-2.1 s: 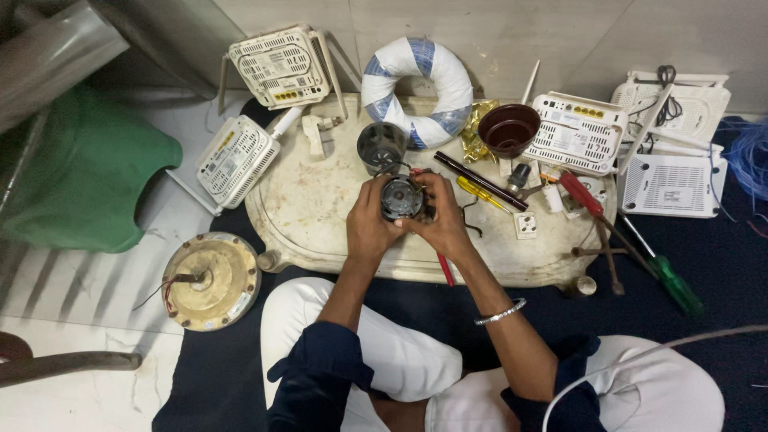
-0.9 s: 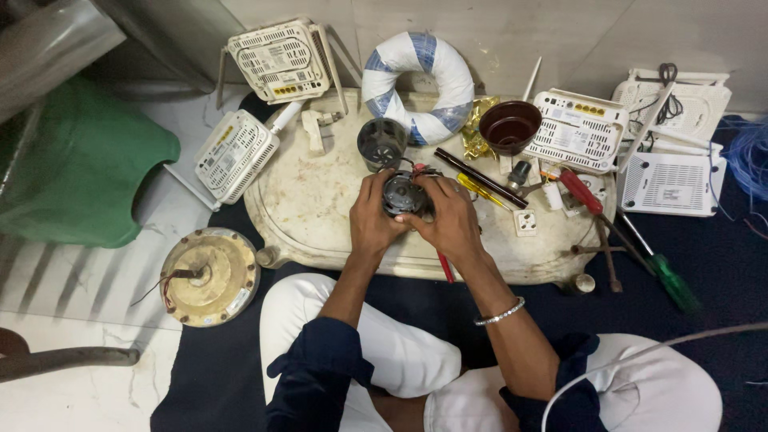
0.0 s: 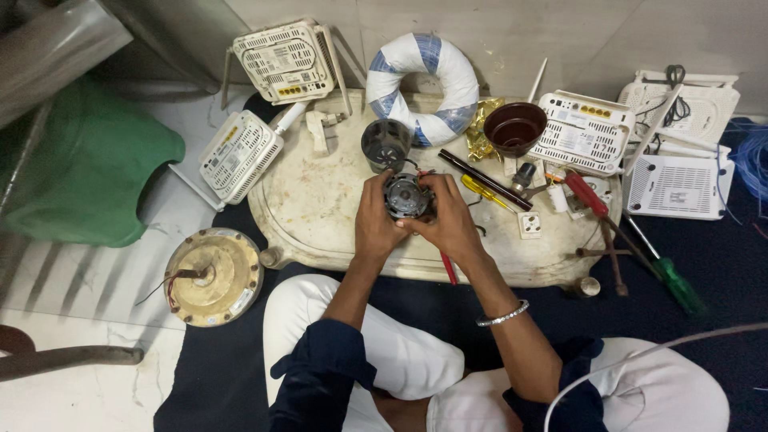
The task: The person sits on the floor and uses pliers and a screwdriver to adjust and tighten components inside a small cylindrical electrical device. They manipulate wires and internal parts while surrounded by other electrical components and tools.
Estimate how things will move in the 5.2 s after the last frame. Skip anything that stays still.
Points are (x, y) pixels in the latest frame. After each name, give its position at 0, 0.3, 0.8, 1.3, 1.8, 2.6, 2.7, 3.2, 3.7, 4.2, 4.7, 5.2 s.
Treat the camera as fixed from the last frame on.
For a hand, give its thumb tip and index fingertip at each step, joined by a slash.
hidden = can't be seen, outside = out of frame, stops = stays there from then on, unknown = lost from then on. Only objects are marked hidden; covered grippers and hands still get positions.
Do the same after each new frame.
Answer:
right hand: (400, 226)/(421, 183) (398, 223)/(423, 181) (408, 211)/(429, 185) (399, 230)/(420, 176) stops

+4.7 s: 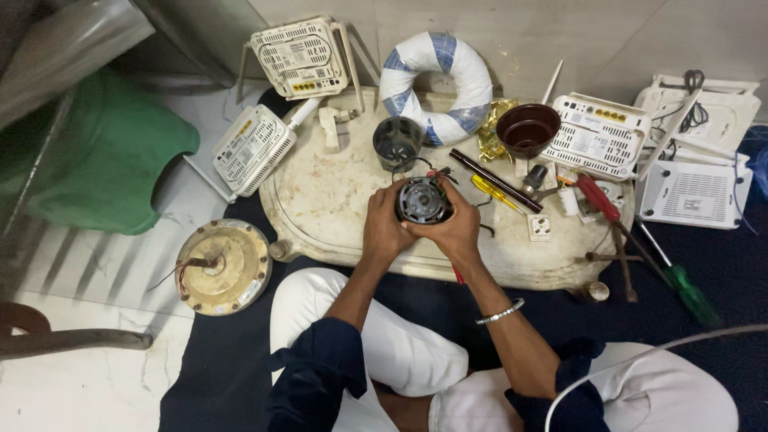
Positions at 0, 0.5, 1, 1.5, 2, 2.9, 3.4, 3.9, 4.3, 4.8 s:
dark slotted motor end cap: (422, 200) (423, 201) (423, 203) (421, 201) (425, 197) (431, 189) (436, 184) (440, 182) stops
left hand: (420, 220)/(405, 179) (423, 225)/(404, 181) (418, 222)/(407, 181) (417, 219)/(405, 180) (429, 232)/(405, 179) (433, 229)/(408, 182) (430, 231)/(405, 181) (430, 229)/(407, 178) stops
right hand: (404, 224)/(436, 173) (403, 225)/(432, 179) (406, 227)/(434, 183) (404, 227)/(437, 179) (405, 223)/(433, 176) (421, 206)/(436, 179) (432, 198)/(442, 177) (441, 194)/(449, 177) (451, 187)/(451, 177) (451, 188)/(452, 176)

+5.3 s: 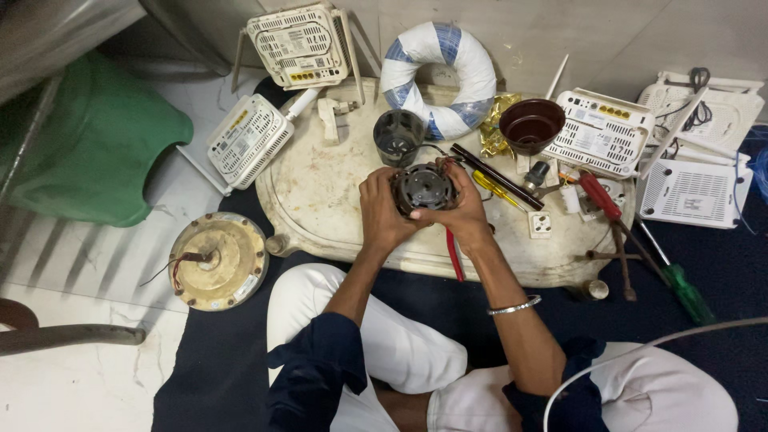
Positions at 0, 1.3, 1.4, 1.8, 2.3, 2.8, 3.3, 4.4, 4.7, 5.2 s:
small cylindrical electric motor: (415, 196) (417, 194) (417, 194) (420, 195) (417, 199) (418, 201) (424, 210) stops
dark slotted motor end cap: (425, 188) (423, 188) (423, 188) (423, 189) (416, 196) (417, 198) (423, 209) (425, 210) (430, 214) (428, 216)
left hand: (429, 219)/(396, 170) (424, 215)/(394, 174) (423, 213)/(393, 173) (429, 216)/(399, 165) (441, 212)/(410, 169) (436, 207)/(413, 172) (441, 212)/(428, 174) (434, 203)/(420, 180) (428, 197)/(422, 184) (421, 191)/(419, 185)
right hand: (414, 217)/(434, 164) (410, 218)/(434, 167) (410, 217)/(436, 165) (411, 213)/(439, 161) (440, 177)/(432, 170) (448, 175)/(453, 166) (445, 177)/(453, 166) (443, 181)/(446, 171) (437, 181)/(440, 169) (435, 182)/(435, 173)

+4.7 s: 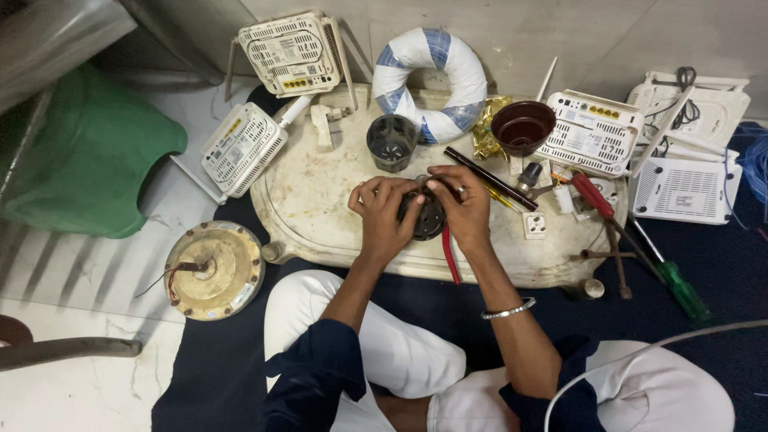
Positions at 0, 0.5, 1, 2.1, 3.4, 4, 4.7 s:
left hand: (422, 199)/(416, 186) (415, 193)/(414, 187) (414, 195)/(402, 182) (408, 192)/(404, 178) (411, 196)/(413, 191) stops
right hand: (431, 183)/(434, 171) (429, 183)/(429, 175) (424, 192)/(424, 185) (428, 187)/(430, 185) (431, 188)/(435, 188) (425, 189)/(425, 179) (437, 180)/(438, 179)

